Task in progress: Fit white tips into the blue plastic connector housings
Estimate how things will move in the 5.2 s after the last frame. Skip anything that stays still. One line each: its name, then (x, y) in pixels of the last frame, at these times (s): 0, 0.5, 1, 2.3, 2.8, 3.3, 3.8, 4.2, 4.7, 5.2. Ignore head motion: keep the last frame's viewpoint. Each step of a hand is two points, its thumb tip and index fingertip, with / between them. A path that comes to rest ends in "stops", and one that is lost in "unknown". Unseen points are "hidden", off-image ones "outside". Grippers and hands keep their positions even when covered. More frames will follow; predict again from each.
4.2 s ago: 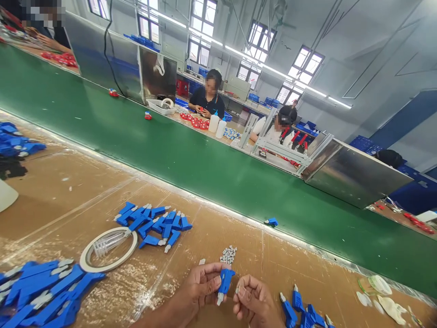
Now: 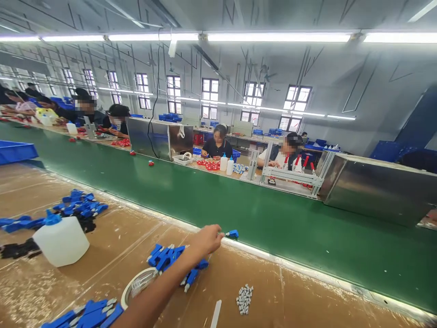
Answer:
blue connector housing: (233, 234) (250, 247) outside outside outside outside outside outside outside outside
left hand: (221, 234)/(220, 231) (249, 251)/(251, 240) outside/(264, 327) outside outside outside/(248, 323) outside/(247, 325) (244, 326)/(247, 325) outside outside

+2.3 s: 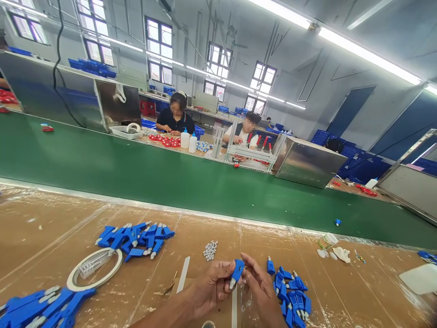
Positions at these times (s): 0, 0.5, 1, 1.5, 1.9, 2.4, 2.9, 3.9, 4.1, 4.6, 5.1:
blue connector housing: (237, 272) (235, 278) (211, 262) (211, 264) (211, 264) (214, 268) (218, 272) (219, 274) (219, 275) (218, 275) (213, 269)
thin wooden applicator stick: hidden hidden hidden (211, 326) (212, 325) (215, 317) (228, 280) (225, 278) (225, 277) (238, 276) hidden
left hand: (239, 264)/(240, 278) (236, 273)/(232, 282) (211, 263)/(215, 258) (211, 262)/(213, 260) (212, 260)/(213, 260) (214, 264)/(218, 264) (219, 269)/(221, 275) (220, 270)/(220, 279) (220, 270)/(222, 278) (219, 271)/(226, 271) (212, 266)/(219, 262)
right hand: (245, 271)/(237, 258) (239, 275)/(229, 265) (217, 327)/(212, 317) (211, 318)/(209, 325) (214, 316)/(210, 325) (221, 304)/(220, 320) (237, 273)/(231, 280) (228, 282)/(220, 280) (227, 282)/(221, 280) (243, 275)/(238, 279) unknown

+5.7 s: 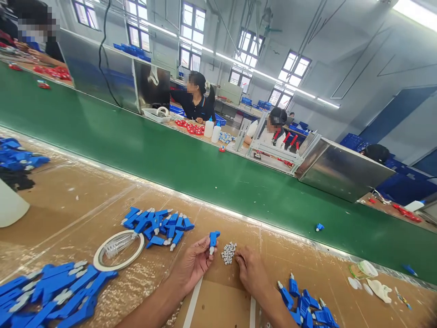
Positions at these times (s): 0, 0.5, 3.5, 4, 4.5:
blue connector housing: (214, 241) (215, 241) (233, 289) stops
left hand: (214, 243)/(214, 237) (215, 242)/(214, 238) (237, 278)/(234, 288) (236, 277)/(230, 285) (238, 274)/(236, 288)

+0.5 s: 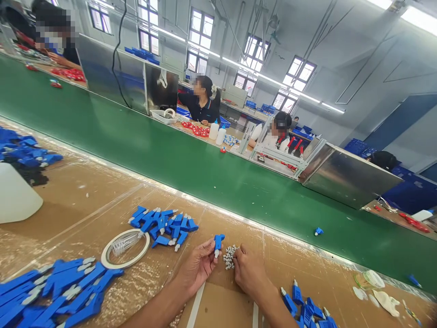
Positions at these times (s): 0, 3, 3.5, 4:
blue connector housing: (218, 244) (236, 294) stops
left hand: (218, 245)/(218, 242) (240, 283)/(237, 293) (240, 282)/(233, 290) (242, 279)/(239, 294)

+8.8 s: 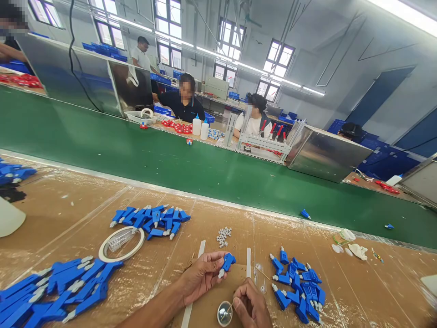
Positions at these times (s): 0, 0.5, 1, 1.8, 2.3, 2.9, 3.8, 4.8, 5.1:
blue connector housing: (227, 264) (231, 269) (231, 268) (230, 269) (228, 267) (230, 269) (225, 254) (226, 256) (225, 260)
thin wooden applicator stick: (231, 305) (241, 278) (240, 271) (238, 272) (230, 310) hidden hidden hidden hidden
left hand: (228, 262)/(230, 258) (232, 266)/(235, 265) (232, 265)/(235, 265) (231, 266)/(235, 266) (228, 265)/(233, 263) (230, 263)/(234, 263) (223, 252)/(226, 246) (223, 253)/(229, 248) (228, 251)/(227, 258)
right hand: (235, 298)/(232, 308) (251, 271)/(245, 276) (249, 270)/(240, 273) (249, 275)/(241, 276) (239, 307)/(228, 307) (233, 232)/(230, 237) (236, 251)/(235, 261) (232, 256)/(229, 266) (233, 261)/(228, 268)

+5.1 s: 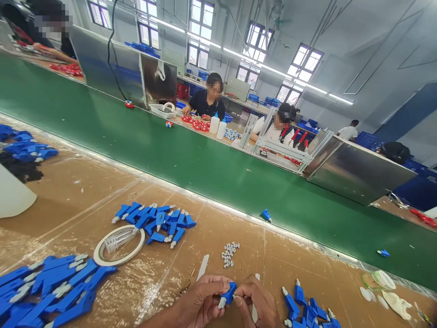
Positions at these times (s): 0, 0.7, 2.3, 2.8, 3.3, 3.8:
blue connector housing: (266, 215) (266, 215) (266, 215) (244, 207) (264, 267) (237, 326)
right hand: (238, 300)/(231, 305) (237, 299)/(223, 299) unknown

